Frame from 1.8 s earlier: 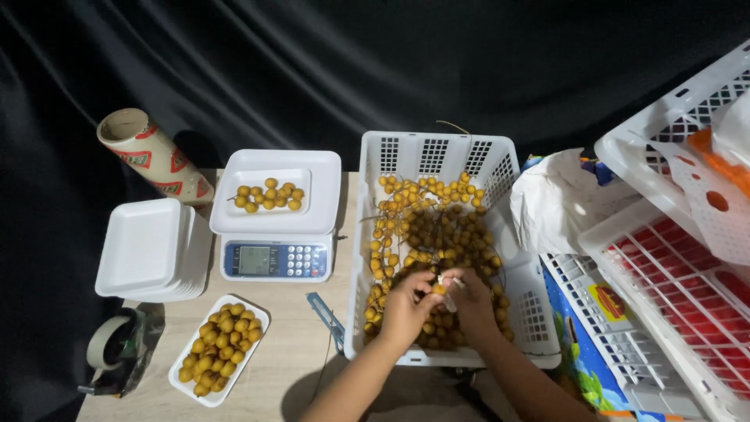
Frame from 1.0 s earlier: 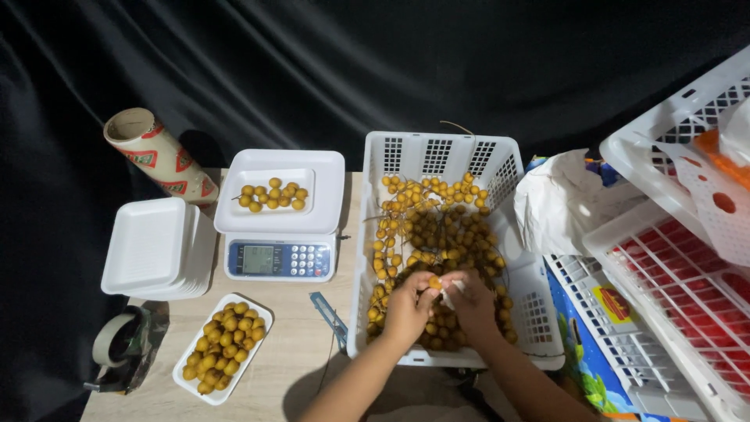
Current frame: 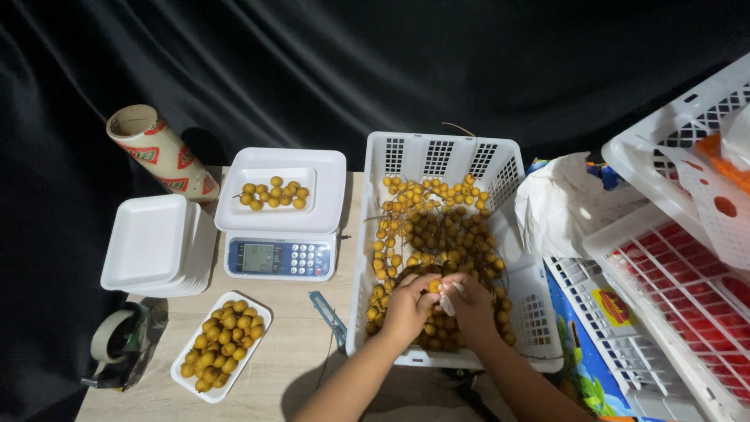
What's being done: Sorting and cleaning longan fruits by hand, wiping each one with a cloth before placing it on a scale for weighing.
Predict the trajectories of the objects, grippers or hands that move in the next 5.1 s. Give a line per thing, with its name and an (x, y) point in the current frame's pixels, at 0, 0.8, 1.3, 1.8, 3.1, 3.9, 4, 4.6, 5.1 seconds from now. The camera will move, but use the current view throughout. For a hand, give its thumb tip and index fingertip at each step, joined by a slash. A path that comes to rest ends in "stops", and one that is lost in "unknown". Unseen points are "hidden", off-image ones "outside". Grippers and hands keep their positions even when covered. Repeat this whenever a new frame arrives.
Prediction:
crumpled white wiping cloth: (448, 299) (444, 297) (454, 297) (436, 291) (452, 281) (452, 270) (451, 274) (440, 271) (463, 268)
yellow longan fruit: (434, 286) (432, 283) (444, 288) (429, 280) (354, 214) (269, 168) (269, 175) stops
left hand: (436, 292)/(439, 275) (434, 287)/(429, 281) (441, 295)/(436, 277) (433, 282)/(431, 279) (342, 224)/(355, 218) (278, 174)/(263, 152) (309, 160)/(301, 149) (422, 267)/(420, 244) (430, 267)/(425, 262)
right hand: (446, 285)/(440, 287) (444, 285)/(438, 287) (456, 276)/(449, 284) (443, 285)/(433, 273) (451, 300)/(455, 303) (453, 282)/(451, 272) (455, 275)/(456, 267) (462, 272)/(453, 266) (461, 286)/(467, 272)

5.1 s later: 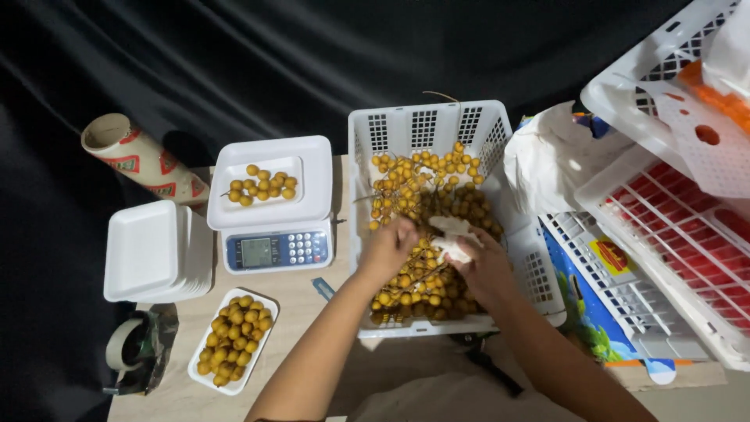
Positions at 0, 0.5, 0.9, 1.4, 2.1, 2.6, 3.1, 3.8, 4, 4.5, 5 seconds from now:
crumpled white wiping cloth: (454, 238) (476, 246) (490, 241) (478, 241) (465, 244) (475, 245) (470, 245) (420, 263) (427, 257) stops
left hand: (420, 242)/(415, 237) (404, 281)/(400, 285) (400, 219)/(389, 193) (430, 299)/(424, 300) (410, 232)/(403, 209) (402, 216)/(417, 197) (390, 233)/(384, 214) (420, 264)/(427, 266) (427, 260)/(427, 269) (421, 260)/(417, 255) (412, 257)/(416, 262)
right hand: (454, 256)/(458, 242) (481, 242)/(481, 239) (498, 243)/(500, 239) (483, 243)/(488, 234) (473, 240)/(468, 240) (484, 242)/(481, 237) (478, 241)/(475, 237) (423, 266)/(418, 261) (433, 255)/(434, 266) (428, 251)/(425, 256) (429, 256)/(426, 260)

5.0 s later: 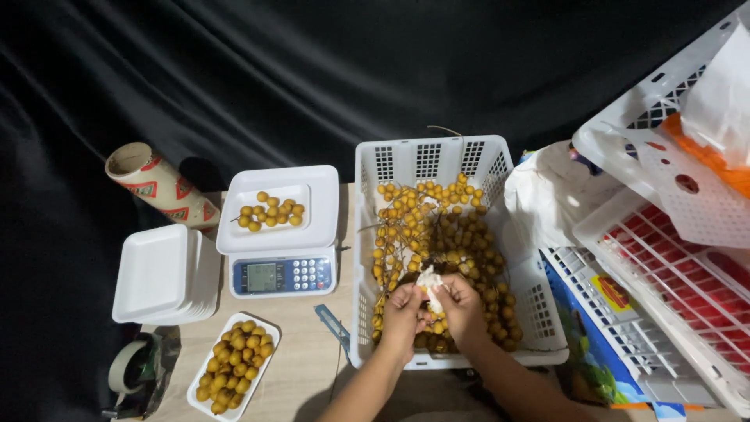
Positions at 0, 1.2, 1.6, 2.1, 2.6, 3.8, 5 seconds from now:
crumpled white wiping cloth: (430, 286) (426, 290) (429, 289) (425, 289) (423, 291) (432, 288) (473, 297)
yellow longan fruit: (423, 292) (419, 297) (422, 296) (418, 293) (416, 297) (422, 293) (299, 222)
left hand: (420, 286)/(423, 292) (425, 298)/(423, 282) (425, 299)/(422, 288) (423, 294)/(418, 281) (421, 298)/(424, 284) (431, 294)/(425, 285) (300, 226)/(297, 222)
right hand: (436, 286)/(433, 290) (431, 290)/(428, 286) (435, 290)/(429, 286) (431, 291)/(428, 287) (431, 297)/(424, 291) (435, 291)/(432, 282) (482, 305)/(481, 291)

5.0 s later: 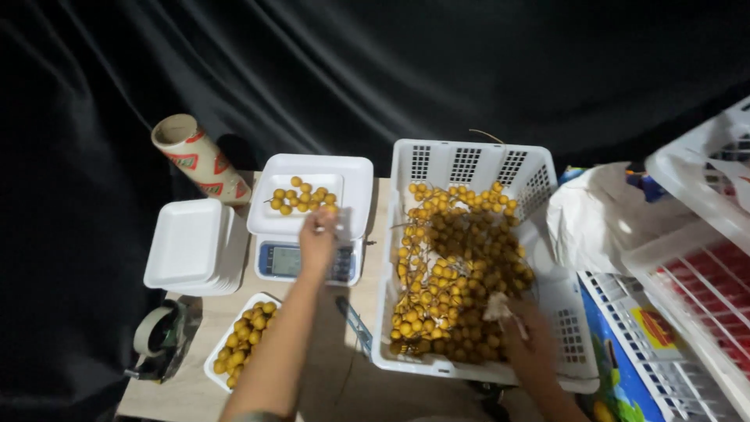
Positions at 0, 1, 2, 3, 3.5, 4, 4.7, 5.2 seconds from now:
crumpled white wiping cloth: (499, 309) (517, 305) (488, 300) (496, 302) (468, 298) (467, 299) (471, 310) (465, 305)
yellow longan fruit: (329, 211) (306, 183) stops
yellow longan fruit: hidden hidden (426, 263) (450, 292) (462, 307) (452, 299) (458, 304) (454, 300)
left hand: (331, 215)/(328, 211) (425, 249)/(433, 254) (420, 266)/(428, 256) (415, 329)/(418, 328) (458, 312)/(463, 296) (455, 306)/(450, 290) (462, 308)/(458, 298) (457, 309)/(454, 297)
right hand: (508, 319)/(508, 304) (525, 308)/(518, 309) (495, 302)/(498, 296) (502, 306)/(500, 296) (475, 302)/(473, 290) (455, 304)/(463, 289) (477, 301)/(473, 300) (466, 305)/(465, 298)

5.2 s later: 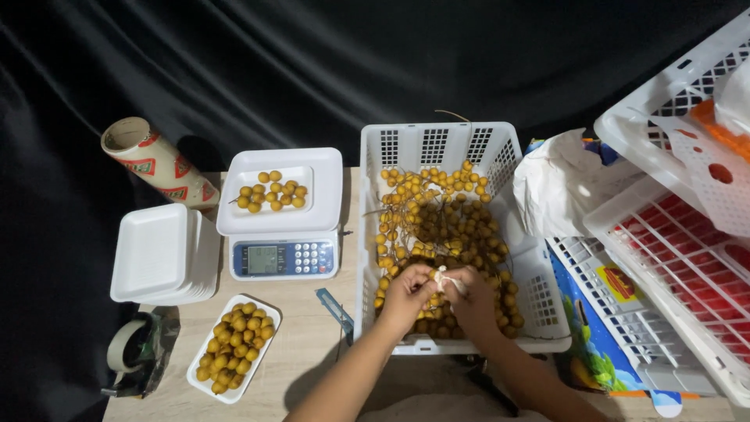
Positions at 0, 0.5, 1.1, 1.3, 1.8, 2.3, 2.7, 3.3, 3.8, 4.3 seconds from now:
yellow longan fruit: (432, 275) (432, 283) (433, 284) (445, 284) (445, 283) (432, 282) (437, 284) stops
left hand: (437, 284)/(433, 273) (439, 288)/(431, 281) (440, 288)/(432, 282) (453, 294)/(438, 287) (449, 292)/(437, 279) (434, 285)/(432, 273) (443, 288)/(438, 277) (449, 289)/(440, 277) (445, 291)/(440, 277) (438, 291)/(435, 275)

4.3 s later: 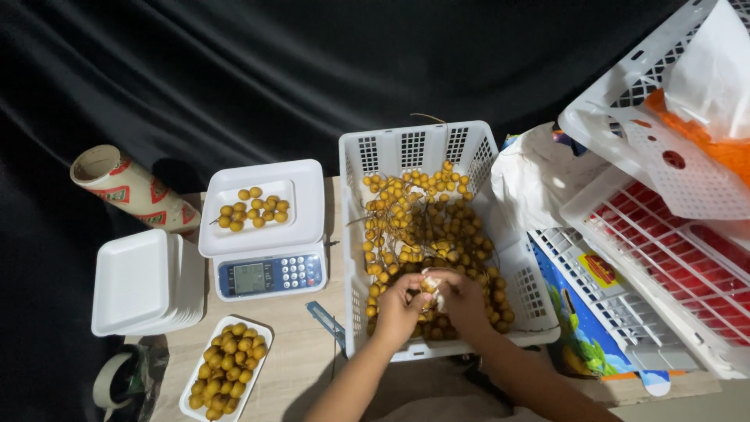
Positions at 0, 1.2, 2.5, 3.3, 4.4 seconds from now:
crumpled white wiping cloth: (434, 291) (446, 288) (463, 299) (467, 306) (444, 289)
yellow longan fruit: (428, 285) (418, 275) (274, 190) stops
yellow longan fruit: hidden hidden hidden (401, 263) (420, 285)
left hand: (426, 296)/(422, 280) (422, 283)/(414, 271) (392, 263)/(392, 271) (399, 272)/(411, 263) (428, 294)/(421, 276)
right hand: (440, 281)/(427, 272) (453, 279)/(446, 269) (478, 295)/(462, 286) (480, 294)/(464, 286) (430, 278)/(431, 276)

